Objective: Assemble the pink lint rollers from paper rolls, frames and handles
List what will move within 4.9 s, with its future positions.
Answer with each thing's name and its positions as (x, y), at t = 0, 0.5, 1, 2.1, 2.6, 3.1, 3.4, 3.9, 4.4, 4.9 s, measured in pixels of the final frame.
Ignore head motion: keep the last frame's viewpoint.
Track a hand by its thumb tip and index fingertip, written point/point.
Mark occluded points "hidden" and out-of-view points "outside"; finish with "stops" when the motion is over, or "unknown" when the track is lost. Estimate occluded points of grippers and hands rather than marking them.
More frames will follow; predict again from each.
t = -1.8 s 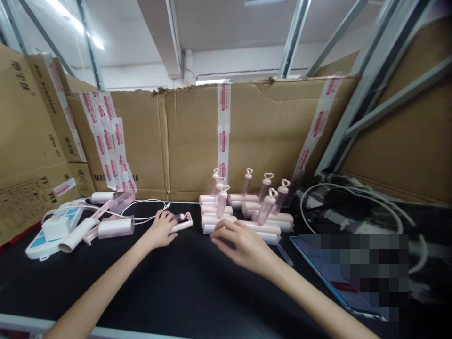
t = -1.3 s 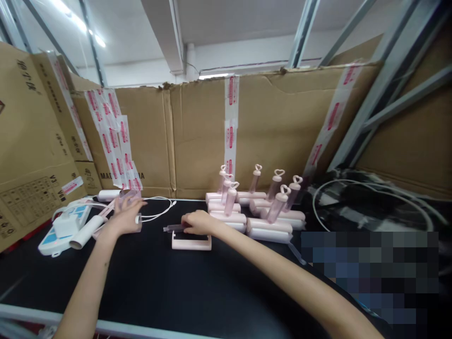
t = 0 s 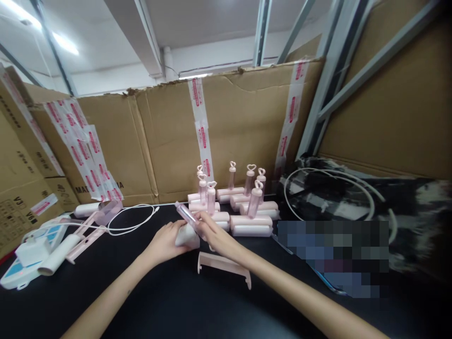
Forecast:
pink roller frame: (224, 266) (224, 266) (224, 266) (224, 266) (224, 266) (224, 266) (224, 266) (224, 266) (210, 250) (166, 236)
translucent heart-top handle: (191, 218) (235, 227) (219, 263) stops
white paper roll: (185, 235) (167, 243) (181, 264) (177, 259) (176, 260) (168, 231) (174, 239) (170, 247) (154, 251) (156, 247)
translucent purple cover: (194, 242) (176, 238) stops
left hand: (192, 247)/(189, 223) (178, 246)/(175, 233) (190, 281)/(189, 256) (187, 272)/(187, 242) (182, 276)/(187, 246) (162, 235)/(161, 226) (170, 250)/(169, 236) (166, 251)/(166, 219) (157, 228)/(163, 233) (153, 226)/(158, 224)
right hand: (197, 219)/(194, 224) (239, 236)/(237, 231) (194, 235)/(190, 236) (184, 267)/(175, 262) (193, 236)/(187, 239) (193, 215)/(186, 210) (190, 234)/(189, 211) (194, 231)/(189, 208) (216, 251)/(216, 249) (172, 241)/(174, 226)

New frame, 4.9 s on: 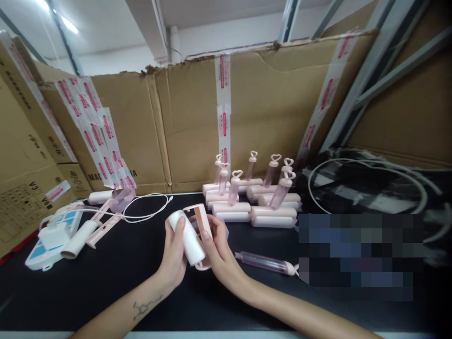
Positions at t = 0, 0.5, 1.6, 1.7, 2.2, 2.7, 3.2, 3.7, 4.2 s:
pink roller frame: (203, 226) (227, 222) (237, 301) (238, 302) (236, 303) (221, 264) (223, 256) (209, 251) (217, 252)
translucent heart-top handle: (267, 264) (267, 264) (267, 264) (267, 264) (267, 264) (267, 264) (274, 257) (245, 257) (244, 266)
white paper roll: (187, 237) (211, 234) (218, 287) (219, 288) (218, 291) (202, 257) (203, 253) (192, 253) (205, 263)
left hand: (183, 216)/(184, 214) (222, 219)/(206, 209) (250, 302)/(245, 260) (250, 303)/(244, 262) (245, 307)/(236, 266) (230, 260)/(219, 230) (224, 244)/(210, 216) (189, 213)/(206, 229) (227, 248)/(218, 246)
right hand: (204, 232)/(203, 216) (228, 226)/(225, 217) (241, 261)/(242, 264) (242, 262)/(242, 266) (241, 267)/(232, 264) (264, 230)/(246, 212) (275, 264)/(270, 256) (248, 264)/(239, 248) (251, 277)/(243, 267)

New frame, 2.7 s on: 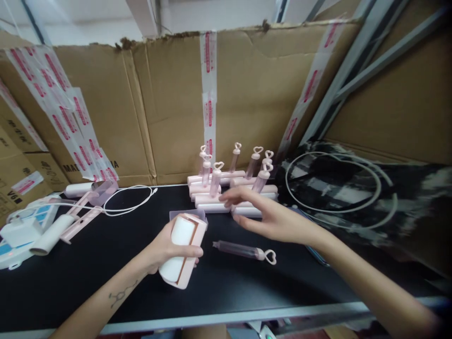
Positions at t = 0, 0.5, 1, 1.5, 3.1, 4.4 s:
pink roller frame: (193, 254) (193, 248) (182, 242) (190, 243) hidden (196, 225)
translucent heart-top handle: (242, 250) (244, 245) (215, 247) (216, 256) hidden (197, 212)
white paper roll: (177, 249) (176, 245) (167, 245) (179, 254) hidden (194, 234)
translucent purple cover: (187, 214) (187, 214) (187, 214) (187, 214) (193, 233) (193, 239)
left hand: (202, 250)/(196, 221) (197, 235)/(188, 208) (166, 206)/(183, 221) (201, 239)/(194, 237) (181, 239)/(184, 216) (182, 244)/(185, 219)
right hand: (236, 221)/(221, 204) (247, 250)/(243, 244) (221, 252)/(214, 238) (223, 264)/(218, 255) unknown

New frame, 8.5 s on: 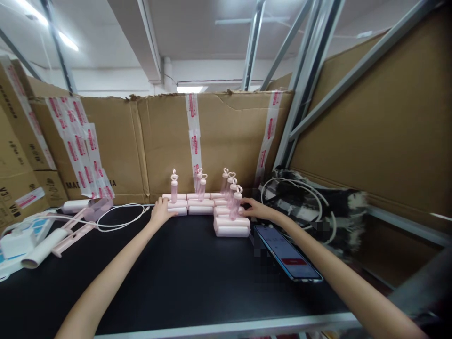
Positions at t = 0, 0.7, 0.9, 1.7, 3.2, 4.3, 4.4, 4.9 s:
pink roller frame: (232, 222) (219, 226) (193, 230) (189, 227) (180, 257) stops
translucent heart-top handle: (235, 204) (225, 206) (196, 212) (217, 259) (209, 276) (212, 284) stops
white paper roll: (232, 230) (218, 233) (191, 238) (188, 220) (172, 263) stops
translucent purple cover: (232, 234) (219, 238) (192, 243) (176, 218) stops
clear screwdriver: (252, 238) (252, 238) (252, 238) (252, 238) (208, 238) (200, 257) (201, 257) (200, 248)
left hand: (176, 212)/(170, 201) (191, 242)/(181, 213) (184, 244)/(178, 220) (166, 221)/(159, 204) (188, 249)/(186, 245) (190, 250)/(183, 246) (190, 250)/(182, 246) (186, 245)/(181, 242)
right hand: (238, 213)/(236, 206) (223, 234)/(225, 225) (197, 241)/(200, 226) (193, 245)/(191, 233) (217, 223)/(213, 224) (190, 247)/(190, 254) (189, 248)/(190, 255) (191, 241)/(195, 250)

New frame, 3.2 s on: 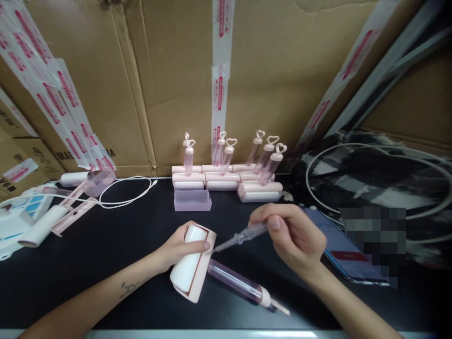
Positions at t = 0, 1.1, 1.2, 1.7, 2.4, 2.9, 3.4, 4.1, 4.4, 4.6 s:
pink roller frame: (203, 266) (205, 275) (206, 277) (208, 277) (299, 255) stops
translucent heart-top handle: (244, 287) (247, 296) (249, 298) (246, 291) (285, 283) stops
white paper roll: (189, 259) (187, 264) (187, 265) (186, 259) (185, 224) (195, 238) (179, 213) (169, 191) (180, 197) (169, 189)
clear screwdriver: (244, 236) (232, 264) (234, 264) (230, 248) (256, 190) (226, 220) (201, 187) (209, 194) (218, 190) (219, 188)
left hand: (210, 244)/(204, 233) (213, 247)/(202, 236) (214, 247)/(201, 236) (206, 237)/(199, 229) (189, 230)/(187, 212) (196, 240)/(198, 227) (185, 218)/(185, 202) (153, 182)/(154, 178) (165, 190)/(165, 184) (158, 186)/(158, 182)
right hand: (265, 219)/(256, 220) (216, 248)/(215, 256) (215, 249)/(216, 257) (216, 237)/(221, 248) (244, 193)/(234, 186) (211, 237)/(219, 231) (194, 218)/(195, 208) (202, 205)/(207, 203) (203, 201)/(213, 193) (206, 199)/(214, 194)

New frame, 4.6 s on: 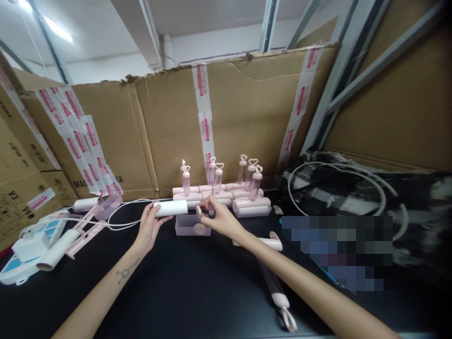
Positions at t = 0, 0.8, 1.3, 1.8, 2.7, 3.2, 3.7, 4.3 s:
pink roller frame: (266, 244) (214, 254) (177, 252) (99, 258) (161, 245) (158, 224) (151, 227) (151, 227)
translucent heart-top handle: (275, 287) (234, 265) (198, 249) (259, 228) (188, 218) (166, 216) (158, 218) (158, 218)
white paper roll: (171, 208) (195, 223) (195, 223) (195, 223) (153, 219) (156, 201) stops
translucent purple cover: (192, 226) (192, 226) (192, 226) (192, 226) (156, 230) (159, 210) stops
pink lint roller: (252, 204) (252, 204) (252, 204) (252, 204) (252, 204) (254, 205) (240, 226) (219, 219)
translucent purple cover: (253, 214) (253, 214) (253, 214) (253, 214) (253, 214) (255, 216) (244, 242) (214, 237)
clear screwdriver: (211, 205) (256, 255) (208, 234) (284, 214) (171, 206) (297, 193) (266, 196) (288, 199)
left hand: (162, 206)/(162, 203) (200, 245)/(201, 233) (193, 229)/(194, 229) (120, 241)/(116, 238) (152, 245)/(165, 236) (157, 227)/(164, 214) (207, 258)/(190, 214) (184, 225)/(185, 206)
right hand: (201, 215)/(208, 211) (247, 276)/(246, 279) (208, 252)/(207, 254) (268, 240)/(272, 240) (164, 233)/(165, 224) (259, 194)/(266, 195) (241, 215)/(257, 212) (241, 219)/(267, 218)

